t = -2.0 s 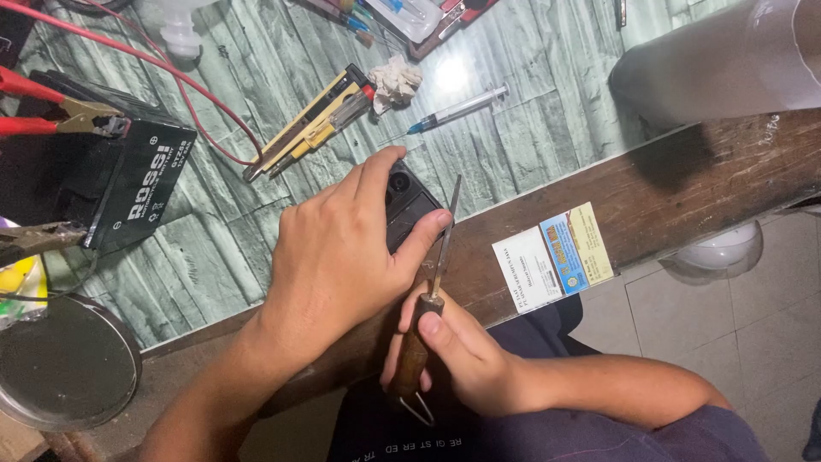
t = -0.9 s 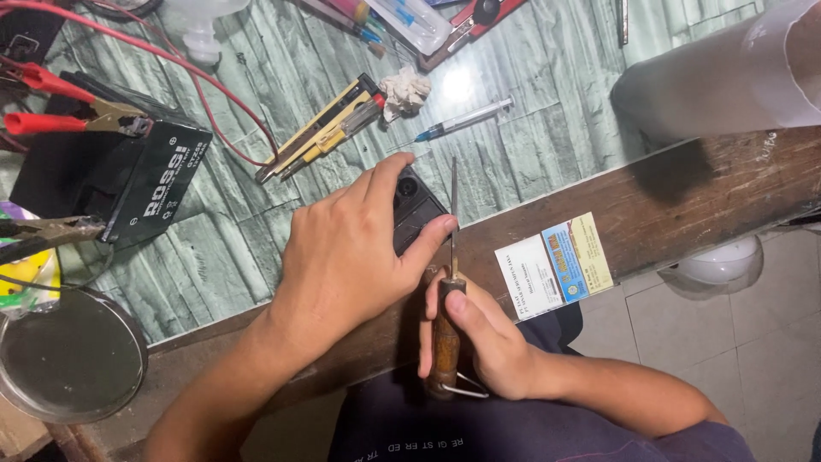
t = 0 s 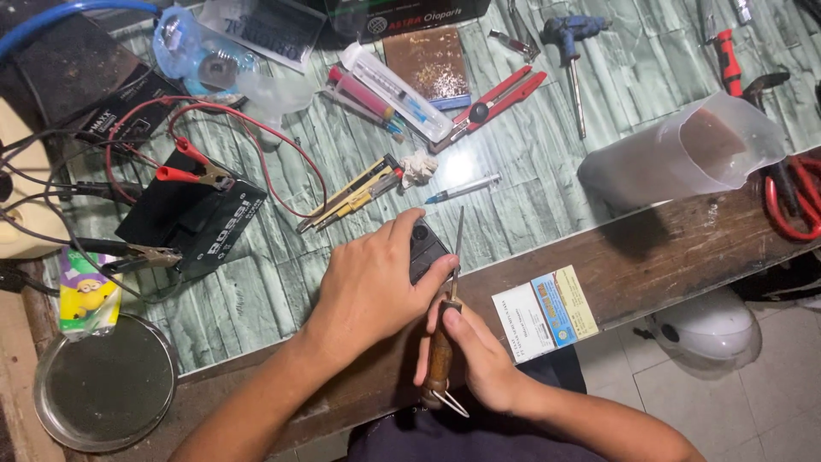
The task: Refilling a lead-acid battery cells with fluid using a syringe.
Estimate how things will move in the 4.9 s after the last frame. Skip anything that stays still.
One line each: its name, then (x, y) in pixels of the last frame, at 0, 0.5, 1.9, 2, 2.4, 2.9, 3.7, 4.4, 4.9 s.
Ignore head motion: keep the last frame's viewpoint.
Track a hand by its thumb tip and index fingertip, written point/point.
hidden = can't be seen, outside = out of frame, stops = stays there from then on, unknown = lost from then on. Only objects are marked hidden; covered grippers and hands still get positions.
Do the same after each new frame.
small black six-cell battery: (421, 257) (424, 254) (425, 245) (426, 245) (424, 247) (429, 262) (412, 258) (389, 248) (384, 259)
metal file with wooden handle: (452, 304) (454, 308) (455, 292) (454, 314) (457, 299) (554, 251) (526, 256) (528, 257) (510, 253)
left hand: (453, 259)/(414, 210) (457, 259)/(417, 210) (460, 250)/(420, 201) (461, 249)/(422, 202) (460, 250)/(420, 201) (462, 267)/(446, 202) (454, 278)/(413, 217) (423, 283)/(400, 213) (418, 292)/(399, 222)
right hand: (454, 311)/(433, 329) (457, 318)/(434, 333) (460, 301)/(436, 316) (458, 324)/(435, 339) (460, 304)/(436, 322) (562, 264)/(527, 277) (528, 276)/(528, 247) (534, 270)/(524, 243) (518, 263)/(510, 241)

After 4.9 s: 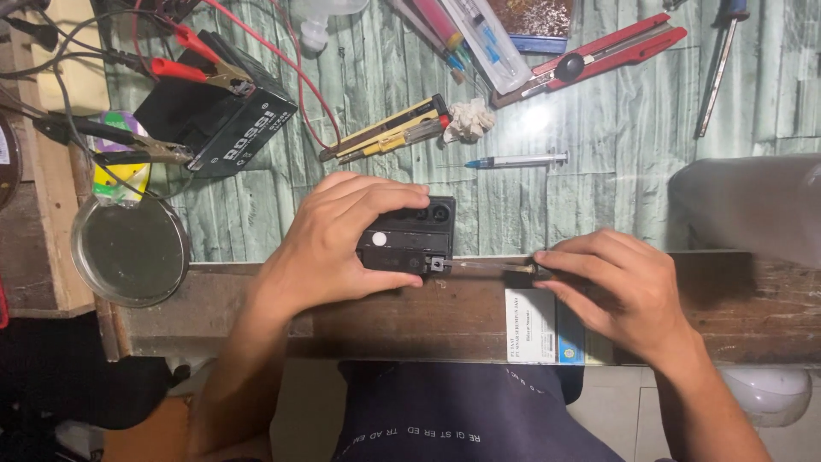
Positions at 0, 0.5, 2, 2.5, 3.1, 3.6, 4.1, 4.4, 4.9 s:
small black six-cell battery: (391, 236) (391, 242) (410, 244) (414, 242) (414, 242) (409, 242) (412, 243) (396, 235) (410, 241)
metal file with wooden handle: (539, 269) (569, 276) (483, 300) (483, 309) (479, 342) (435, 349) (400, 346) (352, 300) (371, 319)
left hand: (419, 281)/(421, 202) (418, 288)/(419, 209) (406, 282)/(367, 184) stops
right hand: (543, 283)/(543, 258) (573, 292)/(569, 261) (528, 362)/(533, 326) (477, 331)/(514, 298) (468, 378)/(501, 330) (444, 404)/(491, 355) (392, 392)/(422, 349) (345, 324)/(336, 269) (382, 340)/(394, 295)

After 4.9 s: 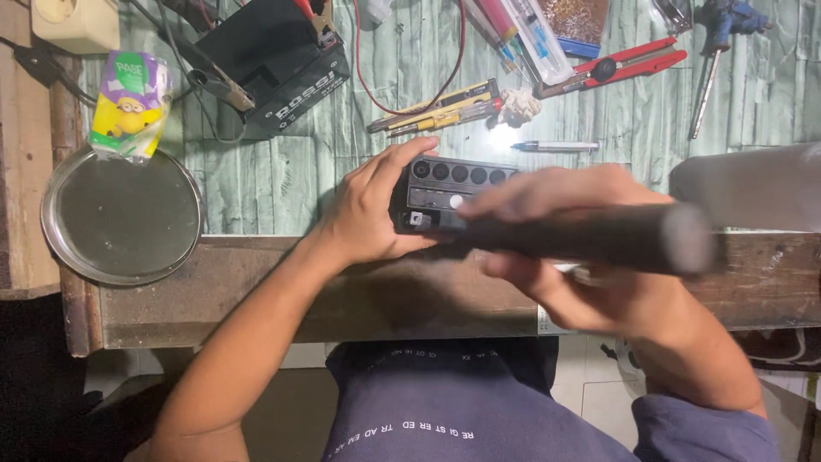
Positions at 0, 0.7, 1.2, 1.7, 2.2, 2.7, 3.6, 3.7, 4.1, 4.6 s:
metal file with wooden handle: (498, 232) (566, 239) (534, 244) (533, 235) (538, 243) (554, 282) stops
left hand: (445, 235)/(428, 137) (479, 239)/(494, 204) (472, 217)/(501, 199) (476, 223)/(498, 199) (477, 221)/(499, 197) (472, 220)/(497, 198) (470, 219)/(495, 196) stops
right hand: (504, 254)/(533, 204) (581, 275)/(614, 265) (535, 287)/(538, 220) (528, 287)/(529, 214) (529, 288)/(530, 221) (550, 327)/(550, 262) (550, 330)/(551, 267) (550, 333)/(552, 270) (548, 329)/(549, 267) (548, 336)/(549, 271)

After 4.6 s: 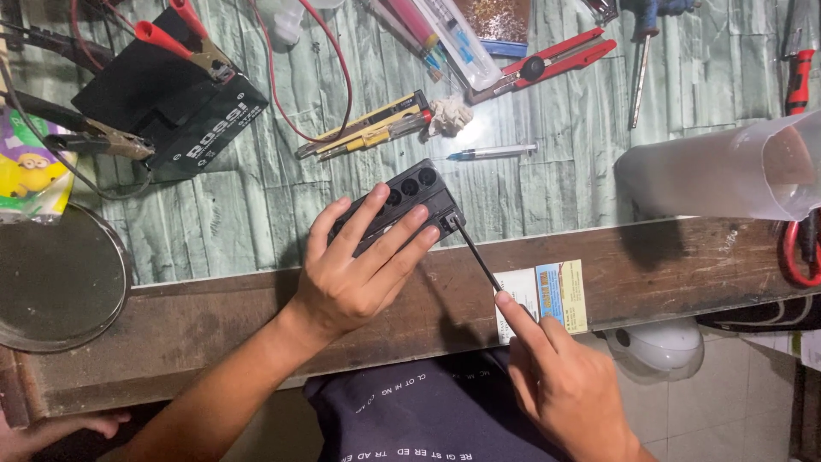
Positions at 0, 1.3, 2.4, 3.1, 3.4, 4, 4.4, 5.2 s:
metal file with wooden handle: (512, 308) (508, 311) (507, 307) (507, 305) (507, 306) (480, 273) (486, 274) (480, 255)
right hand: (512, 358)/(503, 295) (509, 360)/(501, 297) (512, 357)/(502, 295) (509, 353)/(499, 288) (507, 356)/(498, 292) (476, 323)/(469, 259) (485, 321)/(476, 256) (480, 308)/(472, 240)

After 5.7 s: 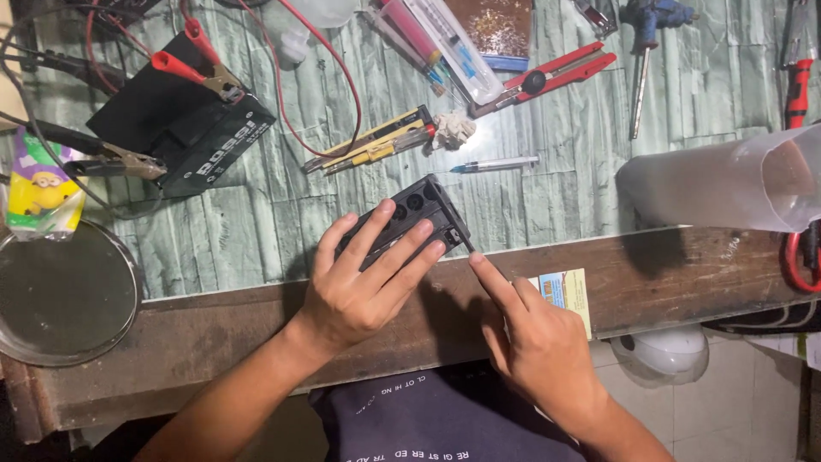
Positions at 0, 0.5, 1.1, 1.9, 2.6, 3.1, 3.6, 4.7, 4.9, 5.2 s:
small black six-cell battery: (402, 230) (403, 233) (373, 222) (364, 226) stops
metal file with wooden handle: (486, 273) (512, 252) (469, 281) (480, 306) (495, 323) (494, 322) (487, 314) (491, 312) (483, 318) (488, 325)
left hand: (416, 262)/(436, 240) (424, 268)/(420, 234) (388, 263)/(371, 243) (385, 268)/(390, 255) (386, 271)/(390, 258) (389, 274)/(391, 260) (383, 269)/(400, 257) stops
right hand: (485, 319)/(476, 251) (509, 282)/(515, 226) (476, 310)/(461, 260) (492, 345)/(470, 288) (503, 356)/(481, 305) (502, 360)/(484, 309) (498, 354)/(477, 300) (497, 340)/(503, 297) (490, 344)/(488, 299) (493, 353)/(488, 307)

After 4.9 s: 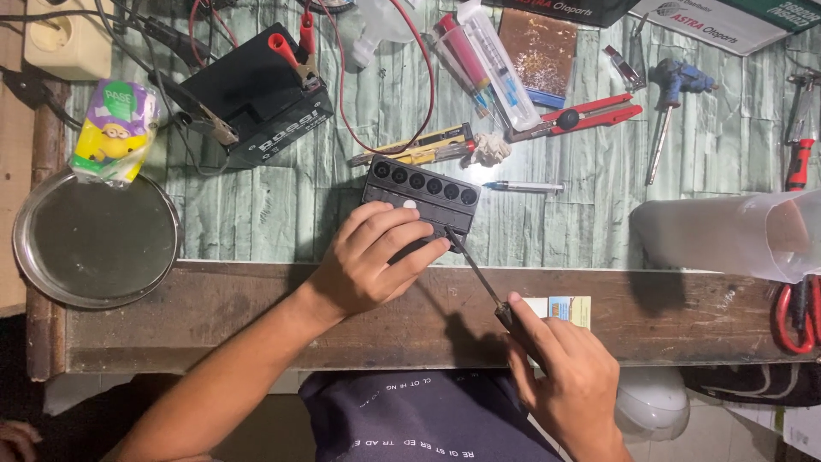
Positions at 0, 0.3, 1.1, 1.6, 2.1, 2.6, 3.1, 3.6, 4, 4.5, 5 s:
metal file with wooden handle: (505, 313) (509, 320) (512, 332) (510, 329) (506, 323) (507, 328) (510, 333) (504, 324) (510, 329) (511, 326) (548, 267)
left hand: (427, 248)/(444, 237) (423, 247)/(448, 238) (423, 250)/(441, 237) (425, 250)/(439, 239) (427, 249)/(436, 236) (427, 252)/(435, 239) (425, 250)/(435, 239) (425, 247)/(433, 238) (424, 249)/(436, 238) (425, 248)/(434, 238) (445, 269)/(457, 232)
right hand: (507, 340)/(515, 294) (509, 349)/(513, 301) (512, 354)/(512, 311) (514, 355)/(514, 309) (510, 352)/(511, 306) (510, 351)/(510, 308) (511, 358)/(509, 312) (509, 352)/(510, 307) (512, 353)/(512, 306) (513, 352)/(514, 306) (535, 287)/(564, 254)

